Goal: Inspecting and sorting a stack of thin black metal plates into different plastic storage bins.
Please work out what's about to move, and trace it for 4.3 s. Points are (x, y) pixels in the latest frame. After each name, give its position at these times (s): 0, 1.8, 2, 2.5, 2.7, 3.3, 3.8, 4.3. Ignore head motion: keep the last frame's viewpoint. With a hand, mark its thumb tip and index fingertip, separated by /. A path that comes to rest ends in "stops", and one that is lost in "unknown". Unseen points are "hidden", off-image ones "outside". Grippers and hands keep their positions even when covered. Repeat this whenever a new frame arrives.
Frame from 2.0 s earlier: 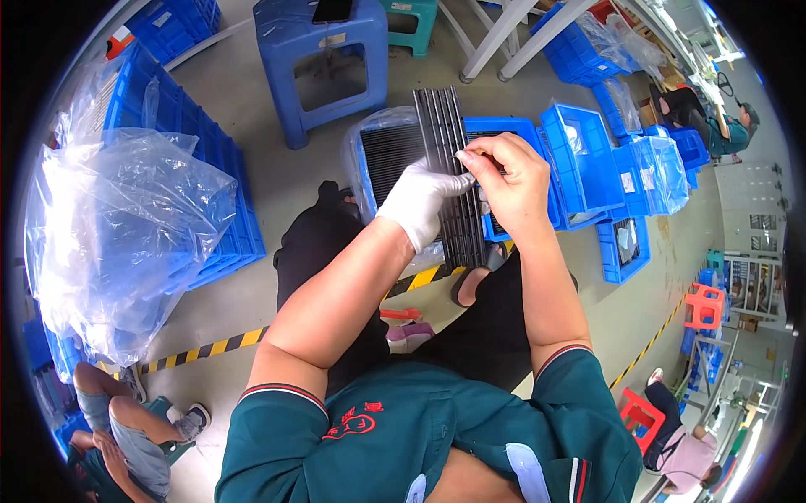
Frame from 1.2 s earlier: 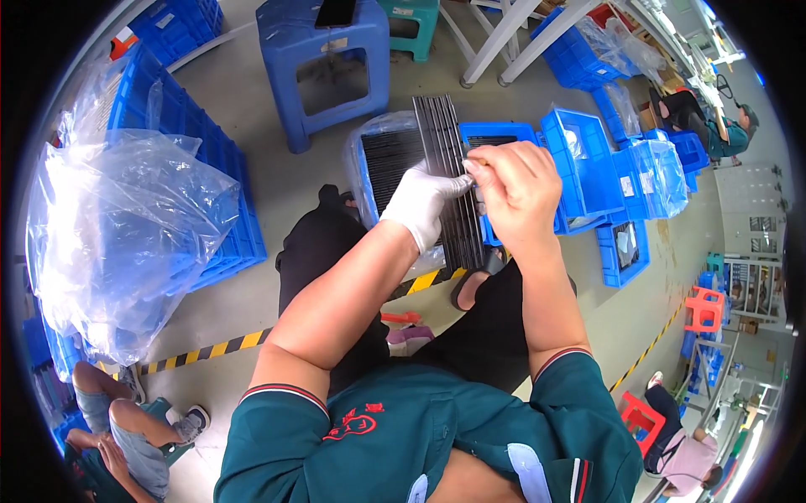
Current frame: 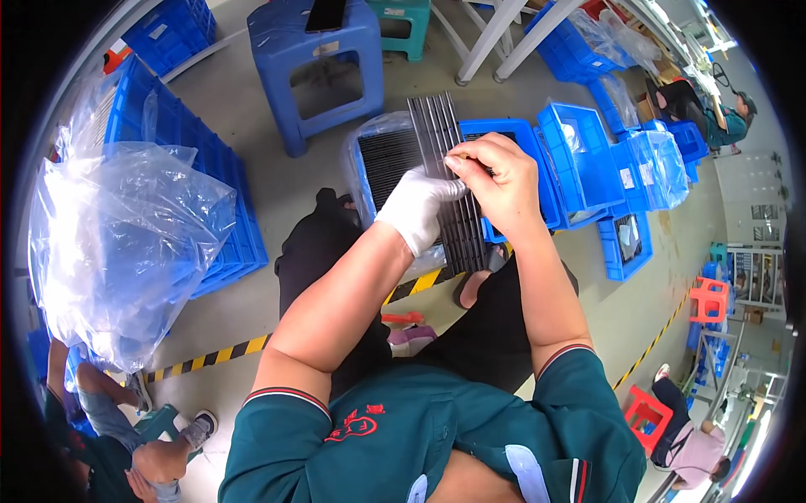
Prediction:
bundle of thin black metal plates: (447, 181) (446, 183) (450, 187) (413, 167) (409, 165) (410, 165) (411, 167) (401, 166)
thin metal pin tool: (448, 157) (443, 164) (435, 170) (464, 168) (460, 167) (449, 172) (457, 167) hidden
left hand: (464, 181)/(467, 168) (463, 181)/(466, 171) (466, 182)/(470, 173) (423, 140)/(429, 134) (414, 137)/(423, 132) (422, 142)/(429, 134) (422, 139)/(428, 132) (414, 139)/(421, 131)
right hand: (454, 162)/(458, 154) (449, 169)/(453, 162) (448, 171)/(448, 162) (470, 172)/(476, 166) (466, 173)/(468, 164) (456, 174)/(462, 170) (462, 172)/(467, 166) (441, 179)/(447, 176)

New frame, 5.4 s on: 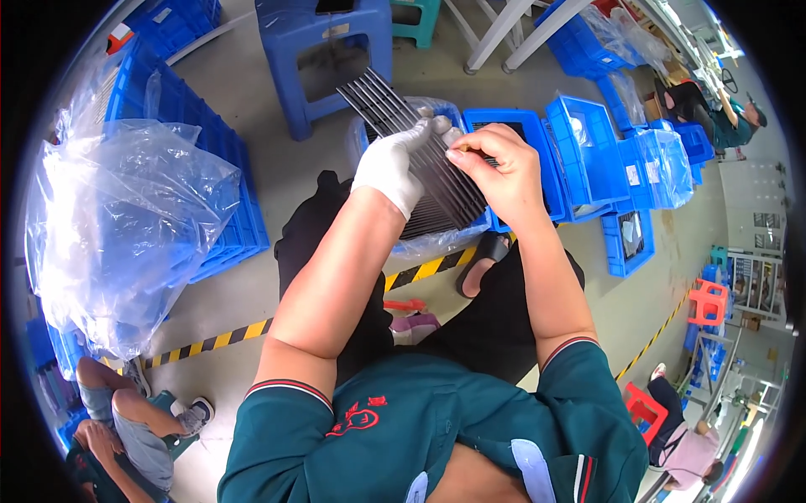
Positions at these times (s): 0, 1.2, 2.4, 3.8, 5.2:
bundle of thin black metal plates: (414, 150) (413, 145) (410, 143) (410, 145) (435, 171)
thin metal pin tool: (448, 150) (457, 144) (448, 156) (429, 165) (478, 245)
left hand: (424, 120)/(430, 115) (426, 116)/(427, 111) (428, 115)/(430, 108) (428, 121)/(437, 114) (451, 155)/(455, 157)
right hand: (454, 156)/(459, 147) (465, 147)/(468, 141) (454, 160)/(461, 153) (440, 171)/(443, 165) (487, 249)/(494, 244)

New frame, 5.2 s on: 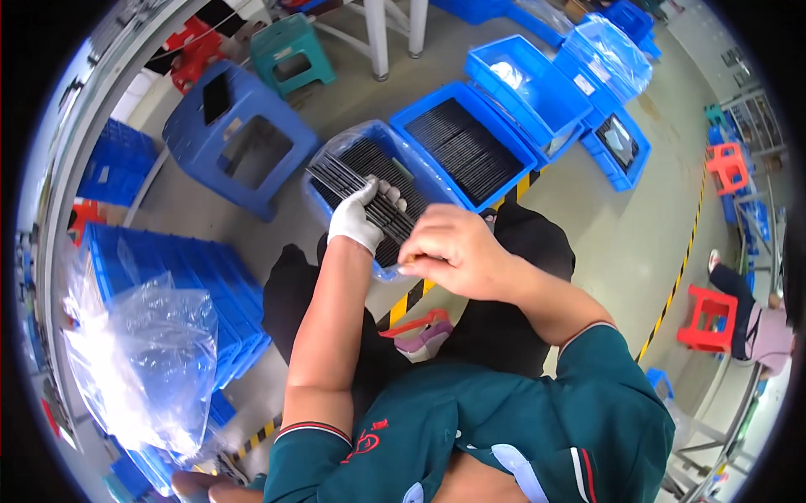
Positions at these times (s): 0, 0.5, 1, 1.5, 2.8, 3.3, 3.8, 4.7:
bundle of thin black metal plates: (366, 202) (434, 194) (456, 155) hidden hidden hidden hidden hidden
thin metal pin tool: (399, 265) (507, 267) (575, 241) (580, 222) (576, 227) (572, 232) (566, 234) (548, 245)
left hand: (372, 180)/(376, 180) (450, 183)/(446, 188) (464, 161)/(459, 163) (468, 152)/(457, 144) (452, 161)/(430, 165) (477, 199)/(466, 194) (470, 203)/(466, 193) (382, 199)/(369, 187)
right hand: (411, 264)/(413, 257) (509, 275)/(515, 256) (576, 250)/(580, 233) (588, 228)/(587, 218) (586, 234)/(584, 223) (584, 237)/(580, 229) (578, 237)/(575, 228) (551, 246)/(553, 241)

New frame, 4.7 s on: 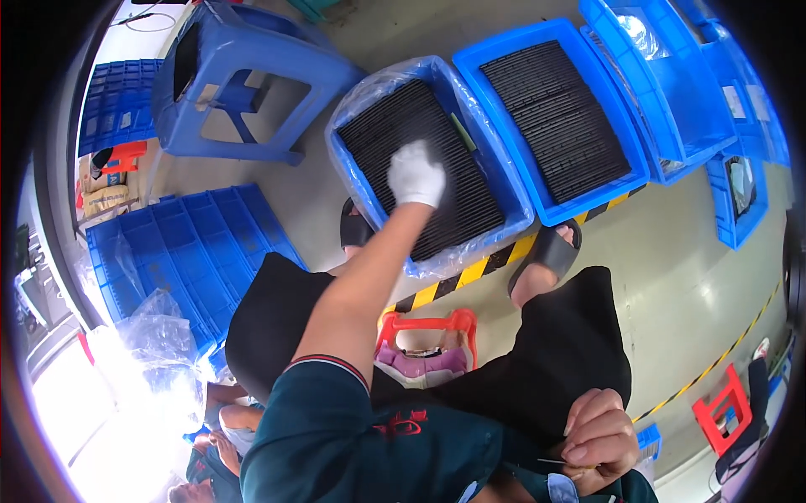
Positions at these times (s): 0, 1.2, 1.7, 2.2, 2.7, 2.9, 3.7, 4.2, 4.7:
bundle of thin black metal plates: hidden (399, 119) (420, 171) (316, 286) (259, 316) (243, 333) (366, 339) (382, 332) (384, 334)
thin metal pin tool: (557, 462) (531, 447) (512, 405) (523, 316) (361, 320) (380, 321) (336, 178) (340, 177) (355, 170)
left hand: (436, 164)/(420, 145) (404, 131)/(402, 130) (421, 160)/(445, 145) (278, 240)/(294, 246) (235, 348)/(228, 304) (227, 331)/(221, 299) (382, 370)/(411, 329) (400, 360)/(430, 327) (404, 358)/(433, 329)
right hand: (555, 471)/(569, 456) (536, 458)/(550, 442) (512, 409)/(524, 401) (525, 325)/(531, 308) (392, 343)/(381, 320) (408, 361)/(406, 307) (331, 180)/(341, 153) (334, 181)/(345, 160) (348, 166)/(357, 152)

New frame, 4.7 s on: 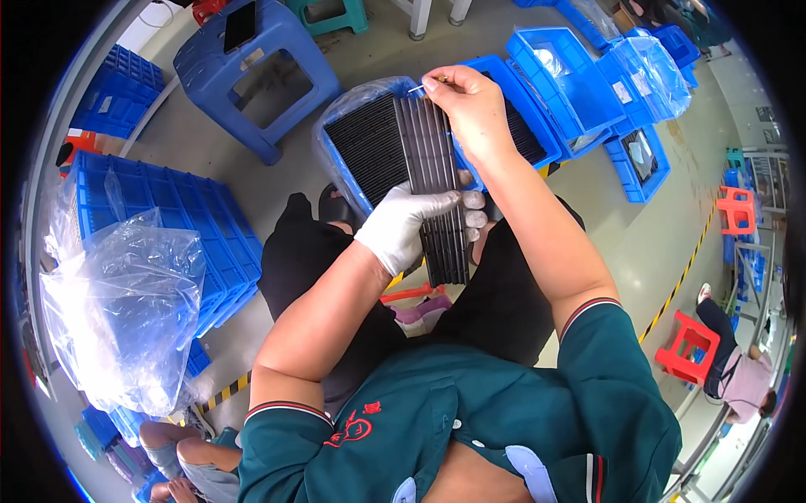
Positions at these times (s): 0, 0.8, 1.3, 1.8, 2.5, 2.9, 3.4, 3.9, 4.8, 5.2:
bundle of thin black metal plates: (433, 189) (399, 172) (396, 172) (394, 167) (389, 165) (394, 164) (389, 163) (385, 163) (393, 163) (392, 164)
thin metal pin tool: (422, 87) (419, 129) (413, 130) (402, 140) (401, 130) (392, 144) (398, 127) (382, 149) (380, 150) (386, 136)
left hand: (456, 194)/(467, 179) (425, 172)/(432, 154) (423, 174)/(428, 157) (419, 168)/(420, 146) stops
right hand: (423, 81)/(422, 80) (423, 130)/(424, 123) (420, 135)/(420, 126) (410, 142)/(412, 133) (411, 130)/(408, 121) (401, 143)/(402, 133) (404, 132)/(403, 122) (393, 149)/(393, 140) (394, 149)/(389, 141) (394, 137)/(390, 127)

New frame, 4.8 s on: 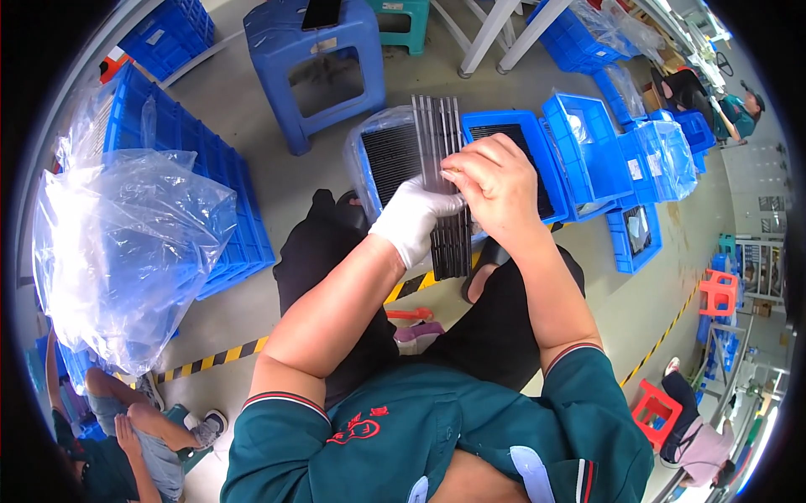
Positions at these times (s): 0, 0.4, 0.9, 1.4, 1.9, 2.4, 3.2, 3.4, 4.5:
bundle of thin black metal plates: (443, 186) (443, 187) (443, 188) (445, 188) (449, 190) (449, 191) (437, 185) (418, 168) (411, 170)
thin metal pin tool: (442, 171) (451, 160) (448, 163) (452, 162) (440, 171) (444, 163) (453, 156) (465, 158) (438, 179)
left hand: (461, 195)/(465, 178) (463, 194)/(468, 174) (464, 195)/(468, 175) (465, 196)/(471, 176) (469, 200)/(474, 178) (468, 197)/(472, 176) (459, 180)/(463, 167) (430, 149)/(443, 147) (429, 151)/(433, 142)
right hand: (454, 174)/(453, 166) (457, 164)/(457, 154) (454, 166)/(455, 158) (457, 168)/(458, 158) (451, 174)/(447, 163) (447, 171)/(450, 160) (460, 159)/(467, 151) (469, 165)/(470, 154) (446, 185)/(449, 176)

